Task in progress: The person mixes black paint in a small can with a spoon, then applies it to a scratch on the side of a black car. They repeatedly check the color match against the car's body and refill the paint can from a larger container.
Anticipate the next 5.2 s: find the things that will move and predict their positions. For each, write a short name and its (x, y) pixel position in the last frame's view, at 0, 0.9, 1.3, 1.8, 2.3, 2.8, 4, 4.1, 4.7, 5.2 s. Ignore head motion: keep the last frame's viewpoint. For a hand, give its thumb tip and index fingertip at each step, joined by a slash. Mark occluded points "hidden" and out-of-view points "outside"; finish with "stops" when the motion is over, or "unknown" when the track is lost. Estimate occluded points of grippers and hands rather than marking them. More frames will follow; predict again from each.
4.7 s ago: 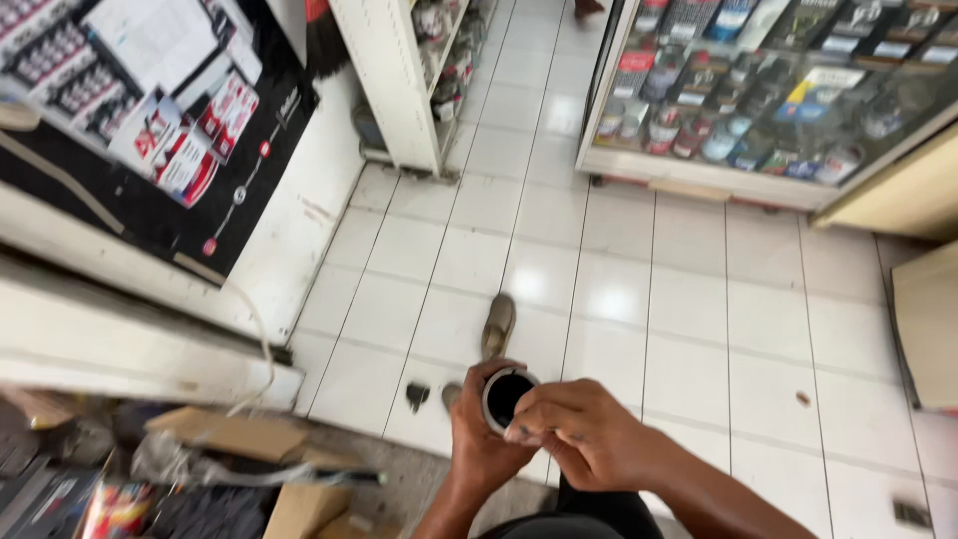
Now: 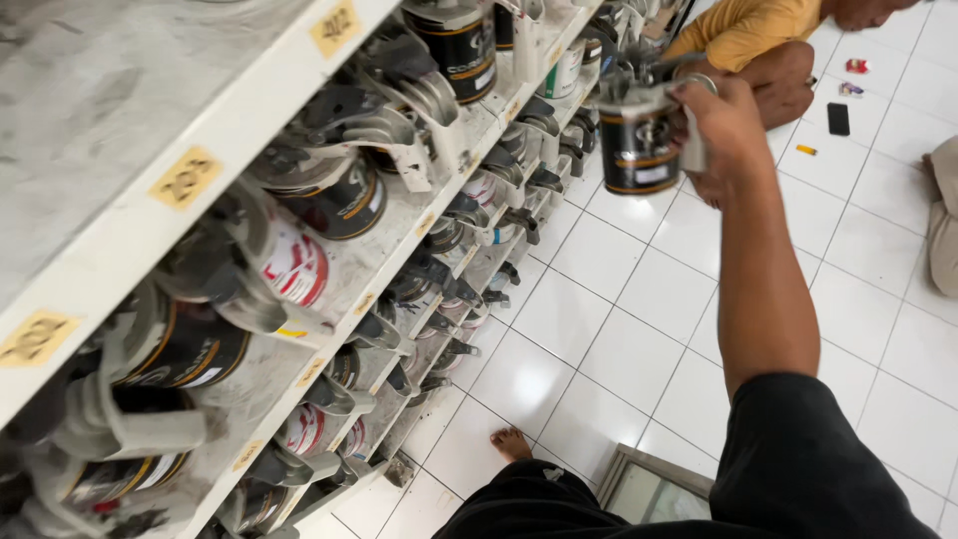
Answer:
black tinter can with gray pouring lid: (641, 135) outside outside outside outside outside outside outside outside outside
right hand: (681, 85)/(672, 94) outside outside outside outside outside outside outside outside outside

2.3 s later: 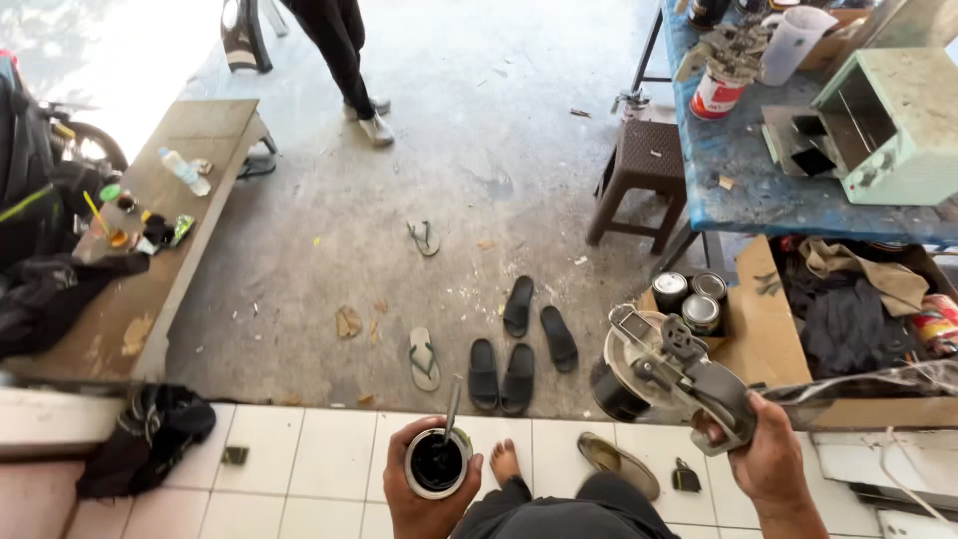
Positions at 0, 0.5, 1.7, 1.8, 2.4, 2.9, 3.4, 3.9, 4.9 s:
small open can of black paint: (437, 461) (430, 250) outside (576, 1) (616, 67) (632, 84) (645, 92) (625, 4) outside
metal spoon: (451, 415) (447, 224) outside (601, 6) (646, 75) (666, 92) (683, 91) outside outside
black tinter can with gray pouring lid: (647, 368) (639, 347) (559, 270) (543, 276) (500, 327) (554, 306) (678, 82) outside outside
left hand: (479, 457)/(437, 424) (463, 256)/(434, 225) (566, 8)/outside (575, 20)/outside (610, 87)/(637, 67) (624, 102)/(654, 82) (638, 106)/(662, 87) (617, 15)/outside outside
right hand: (758, 394)/(710, 391) (653, 316)/(648, 359) (570, 268)/(550, 292) (553, 274)/(526, 295) (514, 332)/(486, 345) (561, 310)/(541, 328) (658, 74)/(687, 103) outside outside

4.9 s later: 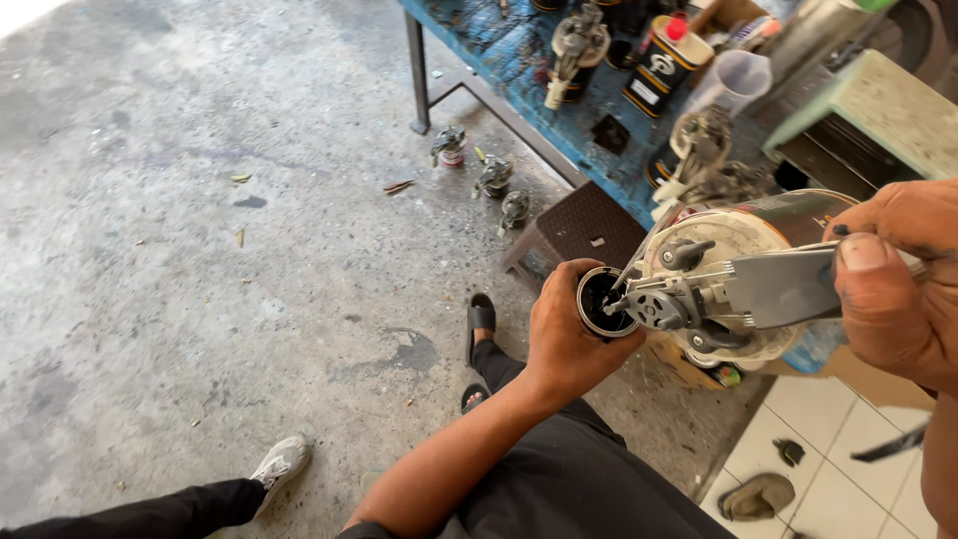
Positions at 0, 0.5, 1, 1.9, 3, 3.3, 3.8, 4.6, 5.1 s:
small open can of black paint: (606, 302) (458, 159) (248, 30) (296, 81) outside outside outside outside outside
metal spoon: (635, 258) (481, 105) outside hidden outside outside outside outside outside
black tinter can with gray pouring lid: (729, 284) (550, 101) (458, 93) (474, 179) hidden hidden hidden hidden hidden
left hand: (635, 327)/(604, 273) (483, 177)/(448, 132) (288, 36)/(248, 2) (307, 91)/(294, 73) outside outside outside outside outside
right hand: (858, 242)/(886, 288) (606, 70)/(630, 71) (540, 75)/(538, 77) (467, 191)/(466, 199) outside outside outside outside outside

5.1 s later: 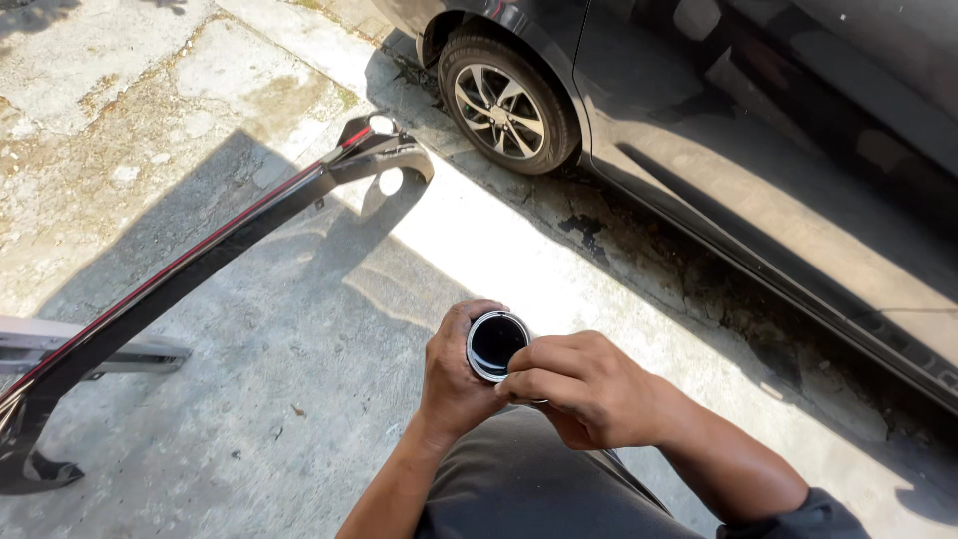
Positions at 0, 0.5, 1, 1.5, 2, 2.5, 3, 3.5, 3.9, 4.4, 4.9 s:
small open can of black paint: (498, 346) (549, 112) outside outside outside outside outside outside outside outside outside
metal spoon: (546, 381) (569, 65) outside outside outside outside outside outside outside outside outside
left hand: (524, 358)/(496, 312) (571, 133)/(552, 82) outside outside outside outside outside outside outside outside outside
right hand: (540, 393)/(502, 390) (587, 67)/(572, 80) outside outside outside outside outside outside outside outside outside

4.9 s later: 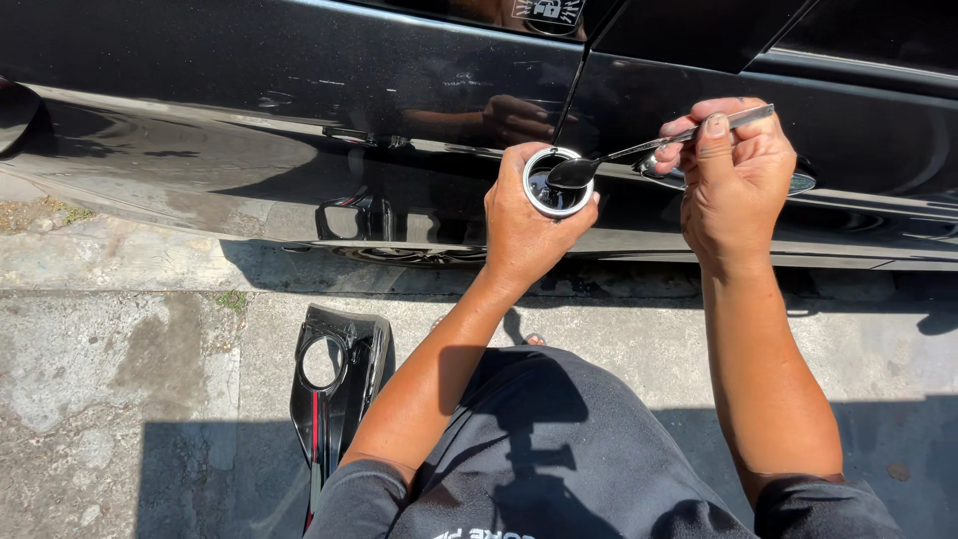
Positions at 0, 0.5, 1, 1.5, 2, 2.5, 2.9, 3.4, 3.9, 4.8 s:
small open can of black paint: (558, 183) (559, 174) (543, 203) (365, 313) (265, 402) (16, 388) outside outside outside outside
metal spoon: (656, 144) (657, 136) (612, 188) (338, 324) (211, 420) outside outside hidden hidden hidden
left hand: (594, 197)/(552, 154) (595, 188)/(553, 147) (575, 221)/(538, 165) (396, 311)/(351, 282) (296, 373)/(231, 385) (61, 358)/outside outside outside outside outside
right hand: (714, 109)/(701, 113) (715, 106)/(704, 109) (638, 171)/(630, 166) (354, 322)/(356, 329) (218, 405)/(239, 412) outside outside outside outside outside

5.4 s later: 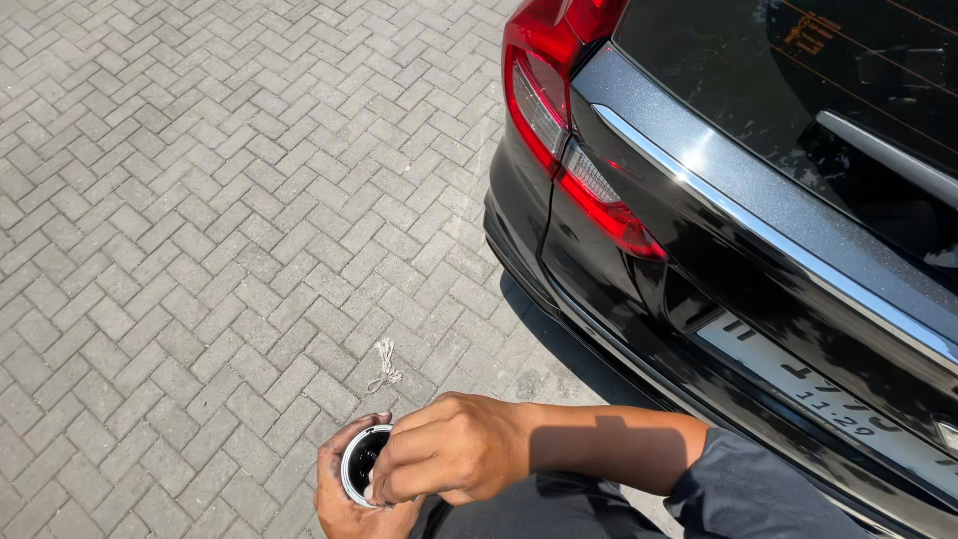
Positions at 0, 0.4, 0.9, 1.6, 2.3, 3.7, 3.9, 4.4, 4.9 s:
small open can of black paint: (368, 466) (292, 211) (289, 45) outside outside outside outside outside outside
left hand: (434, 453)/(371, 421) (332, 226)/(307, 186) (292, 43)/(307, 42) outside outside outside outside outside outside
right hand: (411, 461)/(393, 496) (287, 159)/(270, 167) outside outside outside outside outside outside outside

